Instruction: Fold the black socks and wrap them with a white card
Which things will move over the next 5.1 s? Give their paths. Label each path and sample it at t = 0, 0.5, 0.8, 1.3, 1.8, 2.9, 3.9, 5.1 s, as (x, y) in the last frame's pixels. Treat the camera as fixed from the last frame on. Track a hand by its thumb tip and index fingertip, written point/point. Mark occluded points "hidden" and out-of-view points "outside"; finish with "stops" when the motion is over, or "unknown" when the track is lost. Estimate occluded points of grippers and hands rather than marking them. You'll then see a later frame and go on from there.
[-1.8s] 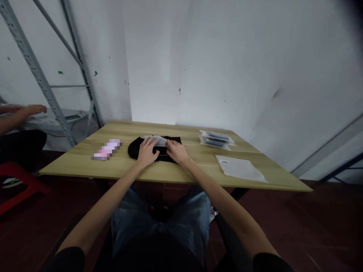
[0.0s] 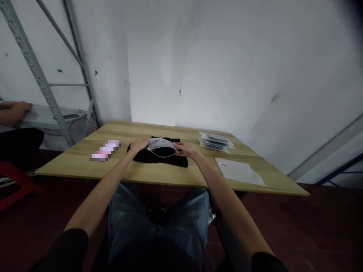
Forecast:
right hand: (173, 143)/(174, 145) (174, 146)/(172, 144) (174, 147)/(172, 144) (173, 142)/(170, 141) (149, 154)/(150, 153) (179, 154)/(179, 156) (162, 148)/(161, 144) (168, 146)/(171, 142)

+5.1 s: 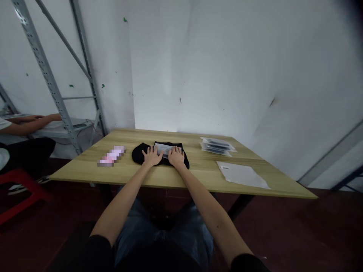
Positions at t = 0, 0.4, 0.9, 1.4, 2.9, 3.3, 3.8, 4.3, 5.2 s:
left hand: (162, 151)/(156, 147) (163, 152)/(160, 145) (157, 173)/(157, 163) (153, 177)/(153, 166) (150, 171)/(151, 163) (150, 171)/(151, 163) (150, 171)/(149, 162) (152, 172)/(154, 163) (154, 173)/(154, 163)
right hand: (170, 151)/(173, 147) (171, 152)/(173, 146) (174, 171)/(175, 163) (177, 173)/(177, 164) (180, 168)/(178, 162) (179, 170)/(179, 161) (175, 172)/(177, 162) stops

